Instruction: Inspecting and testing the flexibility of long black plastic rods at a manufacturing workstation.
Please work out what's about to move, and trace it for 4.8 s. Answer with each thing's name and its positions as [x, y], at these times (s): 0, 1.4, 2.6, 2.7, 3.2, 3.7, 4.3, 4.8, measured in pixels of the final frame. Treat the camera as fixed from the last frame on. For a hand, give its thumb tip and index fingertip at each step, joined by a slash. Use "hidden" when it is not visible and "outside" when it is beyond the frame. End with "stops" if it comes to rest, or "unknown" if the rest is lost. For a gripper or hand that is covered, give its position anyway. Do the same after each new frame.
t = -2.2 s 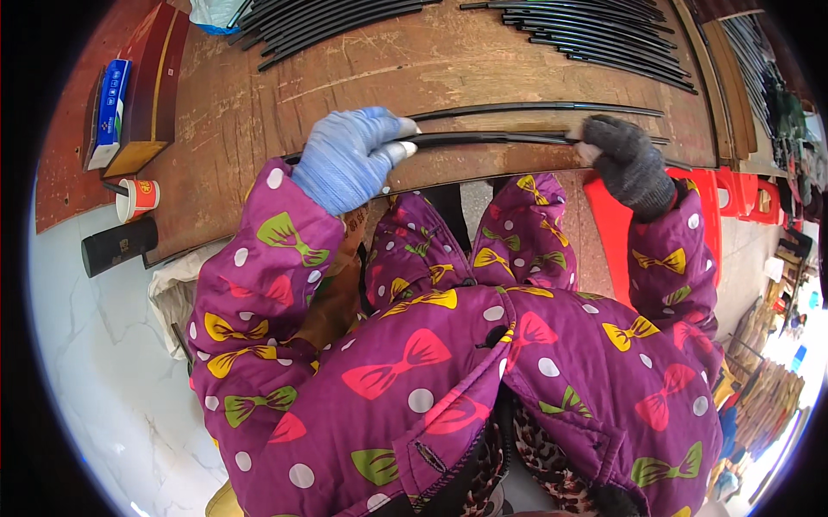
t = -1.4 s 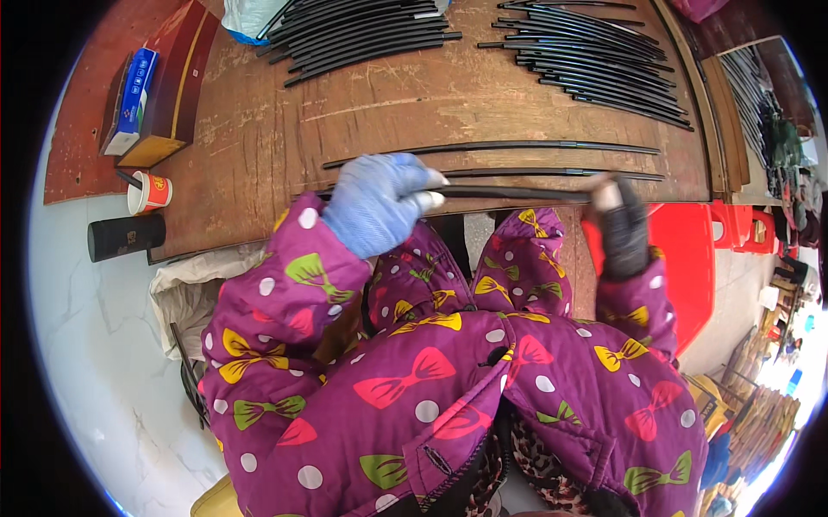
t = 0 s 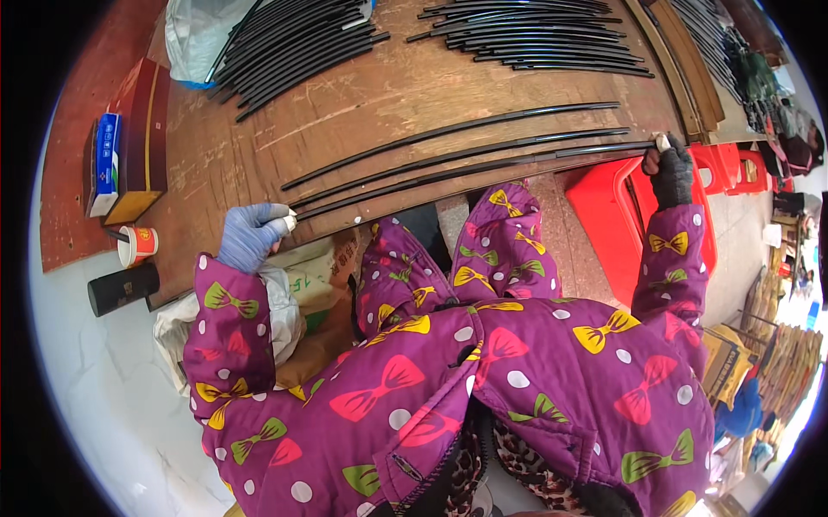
long black telescopic rod: [479, 168] [443, 189] stops
thick black tube section: hidden [349, 138] [404, 173] [418, 175] [332, 205] [336, 209] [374, 201] [359, 207]
thin black rod section: hidden [522, 92] [495, 151] [478, 161] [444, 172] [462, 177] [559, 157] [529, 160]
left hand: [288, 221]/[289, 214] [342, 155]/[346, 139] [389, 181]/[387, 164] [402, 187]/[400, 170] [321, 208]/[323, 201] [328, 217]/[330, 201] [290, 227]/[291, 220] [293, 138]/[291, 134]
right hand: [661, 137]/[656, 136] [553, 110]/[544, 91] [531, 152]/[521, 137] [506, 160]/[493, 149] [605, 131]/[590, 124] [598, 141]/[585, 138] [659, 144]/[652, 139] [619, 96]/[621, 81]

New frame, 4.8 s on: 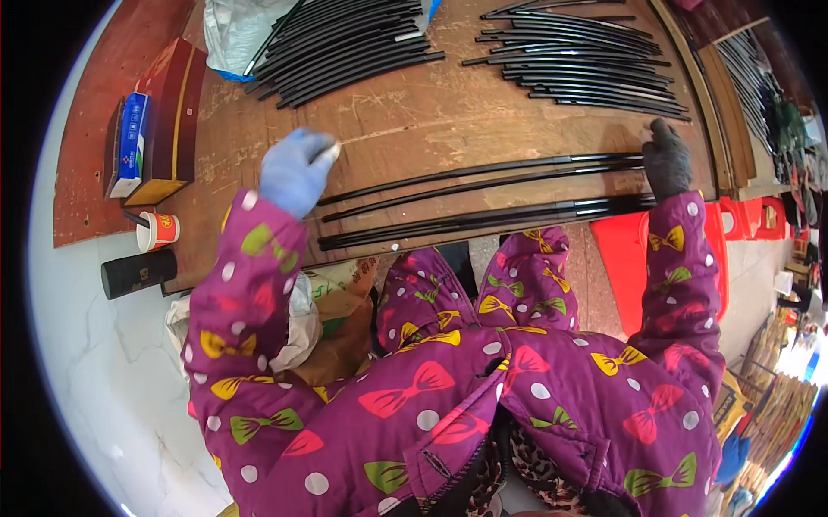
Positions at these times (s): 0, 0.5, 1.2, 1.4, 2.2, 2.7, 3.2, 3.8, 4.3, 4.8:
thick black tube section: [366, 75] [359, 90] [354, 112] [378, 139] [447, 186] [419, 202] [391, 207] [411, 216] [418, 205] [401, 221]
thin black rod section: [624, 107] [630, 122] [611, 129] [605, 142] [607, 176] [582, 177] [563, 190] [583, 200] [586, 187] [586, 187]
thin black rod section: hidden hidden hidden hidden hidden hidden hidden hidden [602, 101] [609, 120]
left hand: [333, 150]/[330, 144] [351, 99]/[346, 81] [352, 127]/[361, 103] [365, 152]/[376, 122] [427, 193]/[431, 176] [397, 209]/[403, 196] [374, 220]/[375, 203] [335, 231]/[339, 225] [329, 222]/[325, 215] [340, 87]/[338, 66]
right hand: [650, 139]/[653, 124] [636, 132]/[627, 108] [625, 139]/[620, 120] [614, 151]/[611, 133] [583, 187]/[561, 165] [666, 162]/[648, 156] [637, 170]/[623, 165] [668, 183]/[660, 178] [679, 167]/[678, 164] [622, 128]/[614, 107]

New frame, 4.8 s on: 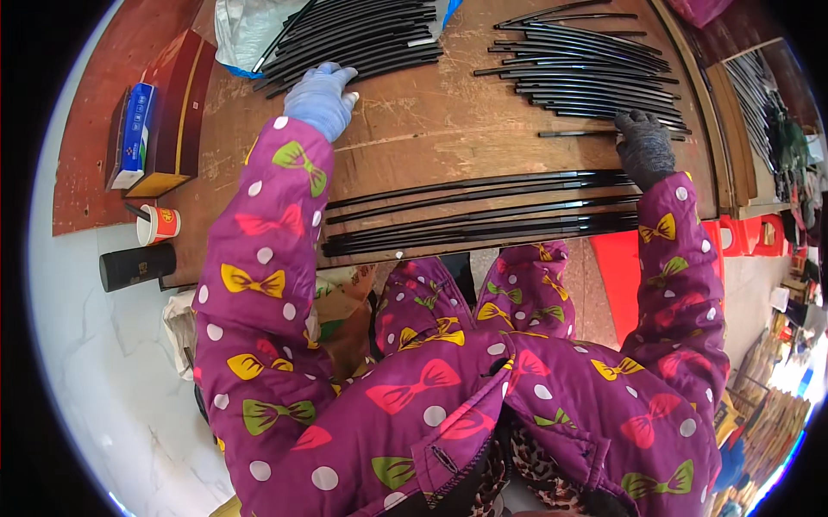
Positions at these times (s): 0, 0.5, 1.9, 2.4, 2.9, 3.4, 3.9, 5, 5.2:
thick black tube section: [362, 72] [367, 141] [443, 221] [381, 223] [380, 228] [417, 216] [412, 204] hidden hidden
thin black rod section: [613, 133] [600, 151] [532, 212] [552, 197] [547, 195] [592, 197] [586, 183] hidden hidden
thick black tube section: hidden hidden hidden hidden hidden hidden [365, 65] [382, 145] [392, 167]
thin black rod section: hidden hidden hidden hidden hidden hidden [623, 123] [601, 145] [595, 163]
left hand: [350, 88]/[348, 67] [356, 153]/[351, 131] [422, 226]/[427, 209] [363, 227]/[360, 218] [371, 233]/[371, 222] [329, 236]/[327, 228] [332, 223]/[331, 214] [364, 153]/[371, 141] [370, 169]/[381, 160]
right hand: [626, 142]/[620, 122] [620, 166]/[617, 148] [553, 218]/[539, 204] [644, 194]/[629, 194] [635, 197]/[623, 195] [678, 196]/[673, 195] [676, 176]/[681, 170] [621, 165]/[614, 146] [607, 177]/[600, 159]

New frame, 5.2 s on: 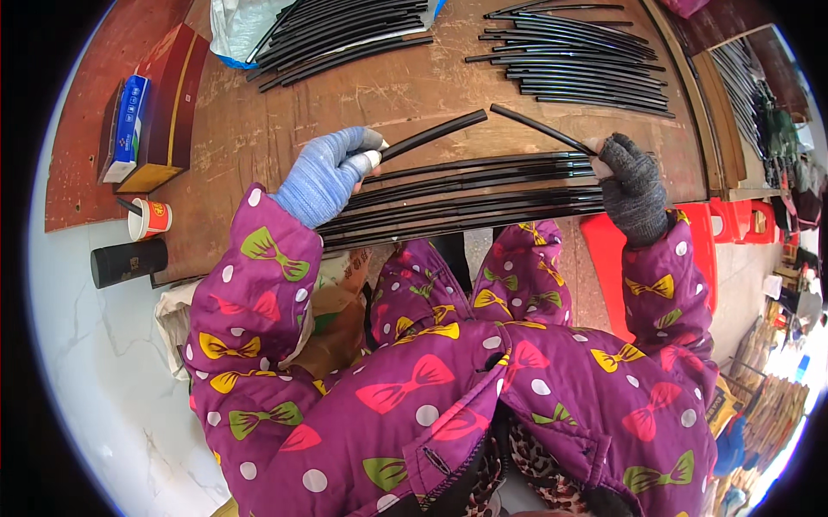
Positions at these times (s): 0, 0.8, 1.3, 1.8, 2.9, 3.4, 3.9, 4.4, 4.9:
thick black tube section: [391, 151] [407, 185] [406, 197] [439, 209] [378, 205] [402, 170] [418, 151] [408, 162] [408, 162]
thin black rod section: [589, 151] [579, 165] [555, 177] [517, 202] [543, 184] [579, 158] [588, 142] [565, 145] [565, 145]
thick black tube section: hidden hidden hidden hidden hidden hidden [354, 54] [351, 58] [363, 89]
left hand: [368, 154]/[379, 146] [383, 190]/[391, 181] [387, 197]/[384, 183] [415, 209]/[416, 195] [361, 208]/[359, 200] [324, 179]/[326, 171] [321, 168]/[319, 161] [339, 81]/[338, 68] [350, 98]/[345, 87]
right hand: [602, 162]/[595, 144] [664, 149]/[667, 126] [629, 164]/[617, 165] [533, 200]/[517, 191] [622, 174]/[612, 173] [674, 158]/[666, 154] [647, 134]/[652, 125] [616, 121]/[609, 100] [619, 125]/[604, 98]

